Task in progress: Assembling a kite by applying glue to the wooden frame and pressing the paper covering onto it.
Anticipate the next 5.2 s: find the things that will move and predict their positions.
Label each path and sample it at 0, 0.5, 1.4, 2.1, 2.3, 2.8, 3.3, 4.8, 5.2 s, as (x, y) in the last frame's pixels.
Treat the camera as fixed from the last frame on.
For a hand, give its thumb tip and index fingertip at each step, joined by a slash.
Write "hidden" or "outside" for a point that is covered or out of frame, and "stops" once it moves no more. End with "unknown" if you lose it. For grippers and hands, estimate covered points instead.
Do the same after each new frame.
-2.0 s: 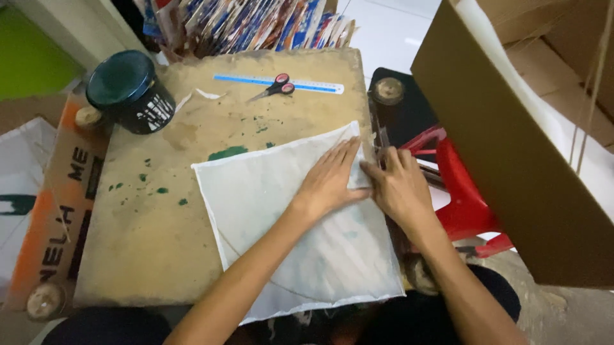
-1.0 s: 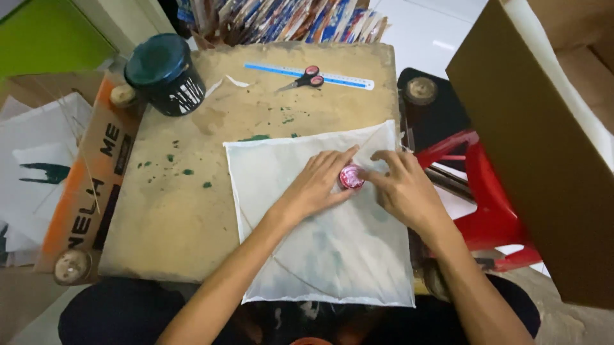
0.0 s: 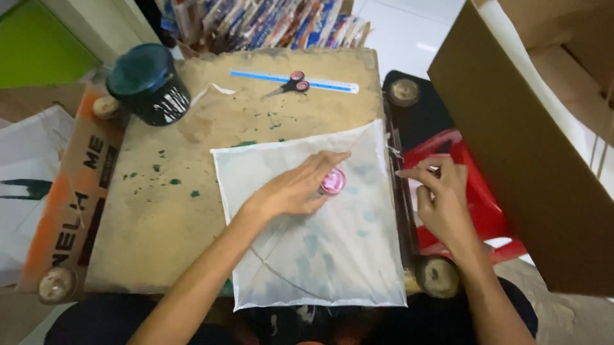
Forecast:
small round pink glue container: (332, 181) (329, 179) (329, 179) (329, 179) (329, 179) (329, 179) (334, 181) (340, 168) (340, 168)
left hand: (325, 198)/(349, 152) (387, 210)/(389, 154) (387, 209)/(390, 155) (390, 224)/(391, 169) (391, 225)/(393, 171) (388, 217)/(383, 167) (342, 202)/(327, 157) (389, 236)/(385, 202) (388, 237)/(384, 201)
right hand: (424, 188)/(401, 176) (404, 195)/(387, 187) (403, 204)/(393, 206) (404, 205)/(393, 210) (400, 207)/(390, 209) (418, 200)/(394, 191) (357, 192)/(346, 192) (407, 219)/(391, 215) (402, 223)/(389, 220)

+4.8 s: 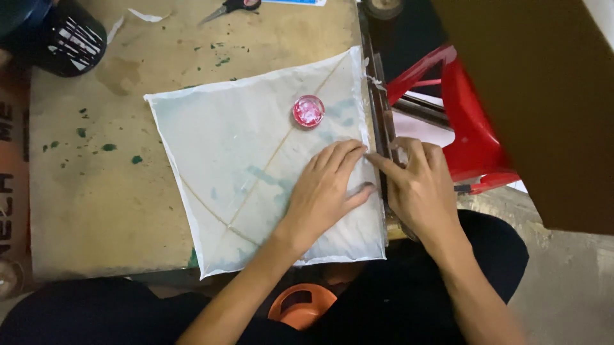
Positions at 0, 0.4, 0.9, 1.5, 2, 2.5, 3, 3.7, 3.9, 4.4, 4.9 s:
small round pink glue container: (308, 111) (308, 111) (308, 111) (314, 120) (313, 118) (304, 120) (304, 120) (304, 120) (304, 120) (291, 105) (292, 104)
left hand: (371, 187)/(365, 148) (370, 188)/(364, 147) (364, 185)/(364, 142) (318, 136)/(307, 93) (319, 131)/(316, 86) (365, 222)/(364, 169) (366, 226)/(365, 169) (364, 228)/(356, 160) (333, 158)/(329, 123) (305, 119)/(283, 74) (306, 120)/(281, 75)
right hand: (391, 166)/(372, 163) (385, 170)/(371, 168) (390, 161)/(369, 142) (342, 132)/(337, 121) (372, 154)/(358, 136) (372, 216)/(370, 192) (377, 217)/(385, 212) (381, 208)/(386, 209) (353, 148)/(346, 136) (320, 115)/(309, 108) (325, 120)/(306, 118)

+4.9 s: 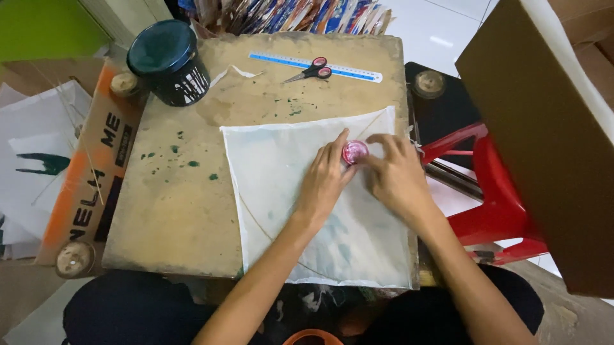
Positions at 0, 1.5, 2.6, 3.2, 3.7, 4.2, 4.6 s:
small round pink glue container: (354, 152) (359, 161) (359, 161) (361, 166) stops
left hand: (357, 167)/(346, 130) (405, 267)/(402, 210) (378, 200)/(373, 171) (365, 176)/(383, 152) (372, 187)/(370, 145) (409, 283)/(416, 229) (409, 281)/(415, 227)
right hand: (374, 169)/(358, 165) (423, 259)/(403, 244) (426, 239)/(420, 240) (378, 189)/(371, 179) (437, 245)/(416, 226) (431, 279)/(415, 271) (431, 273)/(416, 261)

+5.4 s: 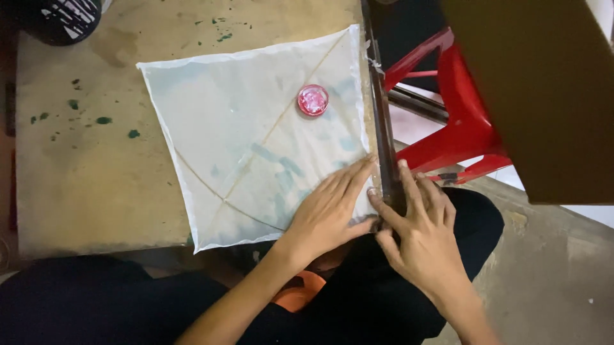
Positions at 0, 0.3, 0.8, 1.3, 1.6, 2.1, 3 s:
left hand: (377, 219)/(375, 159) (378, 220)/(374, 158) (372, 201)/(360, 143) (322, 114)/(304, 64) (322, 115)/(303, 62) (364, 206)/(374, 172) (365, 206)/(371, 171)
right hand: (382, 226)/(371, 197) (384, 233)/(371, 193) (410, 186)/(385, 158) (327, 114)/(320, 94) (359, 117)/(331, 87) (398, 238)/(375, 215) (397, 258)/(381, 229)

